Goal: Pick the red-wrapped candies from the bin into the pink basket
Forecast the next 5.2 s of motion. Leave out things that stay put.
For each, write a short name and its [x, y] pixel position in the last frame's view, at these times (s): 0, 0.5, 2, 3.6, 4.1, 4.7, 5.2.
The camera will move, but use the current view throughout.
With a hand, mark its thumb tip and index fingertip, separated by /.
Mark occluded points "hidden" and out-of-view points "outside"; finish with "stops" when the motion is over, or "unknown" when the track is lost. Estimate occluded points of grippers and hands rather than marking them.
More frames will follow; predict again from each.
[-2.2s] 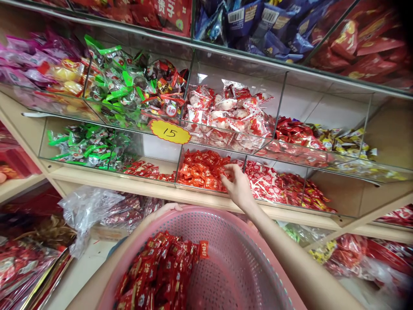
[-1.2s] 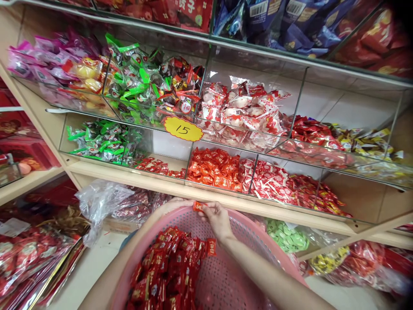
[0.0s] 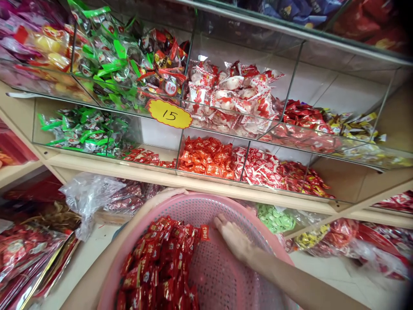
pink plastic basket: [199, 261] [200, 263] [206, 258] [203, 252] [203, 253] [202, 255] [199, 256]
small red-wrapped candy: hidden hidden [218, 173] [219, 240] stops
small red-wrapped candy: hidden hidden hidden hidden hidden [230, 168] [208, 219]
right hand: [222, 230]/[215, 233] [219, 241]/[210, 229] [224, 172]/[226, 176] [221, 175]/[218, 175] [217, 167]/[213, 162] [229, 168]/[228, 171] [215, 218]/[210, 222]

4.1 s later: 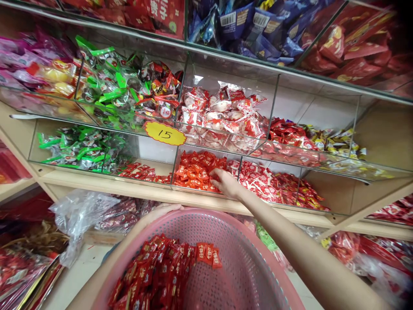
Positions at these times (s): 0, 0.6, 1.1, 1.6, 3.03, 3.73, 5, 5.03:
pink plastic basket: [199, 276] [198, 278] [195, 280] [195, 268] [192, 265] [194, 269] [194, 275] [195, 275]
small red-wrapped candy: hidden [224, 183] [204, 237] [198, 241] hidden hidden hidden hidden
small red-wrapped candy: hidden hidden hidden hidden [198, 211] [188, 211] stops
right hand: [212, 181]/[209, 177] [223, 184]/[222, 186] [211, 236]/[207, 240] [202, 252]/[198, 257] [195, 214]/[194, 206] [189, 207]/[195, 211] [186, 215]/[191, 218] [186, 214]/[190, 217]

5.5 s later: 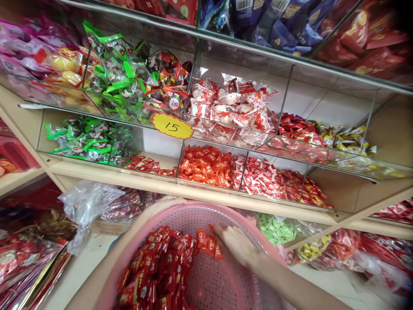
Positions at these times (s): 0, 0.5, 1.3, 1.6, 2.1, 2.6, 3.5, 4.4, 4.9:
pink plastic basket: [197, 267] [197, 259] [202, 262] [194, 266] [195, 266] [196, 258] [201, 250] [199, 259] [200, 259]
small red-wrapped candy: hidden hidden [228, 158] [220, 234] [219, 236] [213, 236] hidden hidden hidden
small red-wrapped candy: hidden hidden hidden hidden hidden hidden [222, 156] [192, 211] [189, 207]
right hand: [221, 236]/[216, 239] [217, 238]/[211, 241] [227, 176]/[224, 169] [220, 231]/[227, 233] [220, 237]/[221, 238] [210, 234]/[215, 237] [222, 165]/[217, 162] [196, 211]/[199, 216] [190, 207]/[193, 213]

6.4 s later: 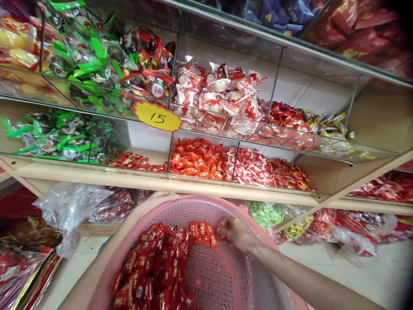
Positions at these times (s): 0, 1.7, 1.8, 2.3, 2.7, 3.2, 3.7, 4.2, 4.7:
pink plastic basket: [197, 262] [194, 252] [193, 250] [194, 238] [194, 240] [198, 247] [198, 248] [198, 249] [196, 258]
small red-wrapped candy: hidden hidden hidden hidden [199, 153] [182, 205] [178, 207] stops

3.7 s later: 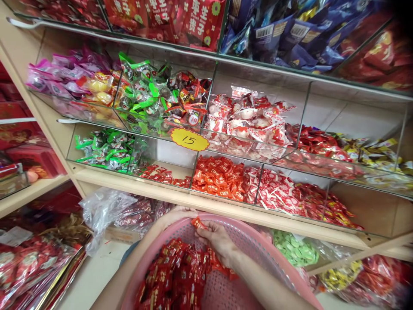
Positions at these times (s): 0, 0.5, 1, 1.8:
pink plastic basket: [216, 274] [216, 275] [214, 285] [214, 289]
small red-wrapped candy: [198, 224] [198, 223] [199, 223] [237, 246]
right hand: [196, 228]/[198, 226] [197, 228]/[200, 233] [199, 227]/[202, 230] [248, 254]/[239, 256]

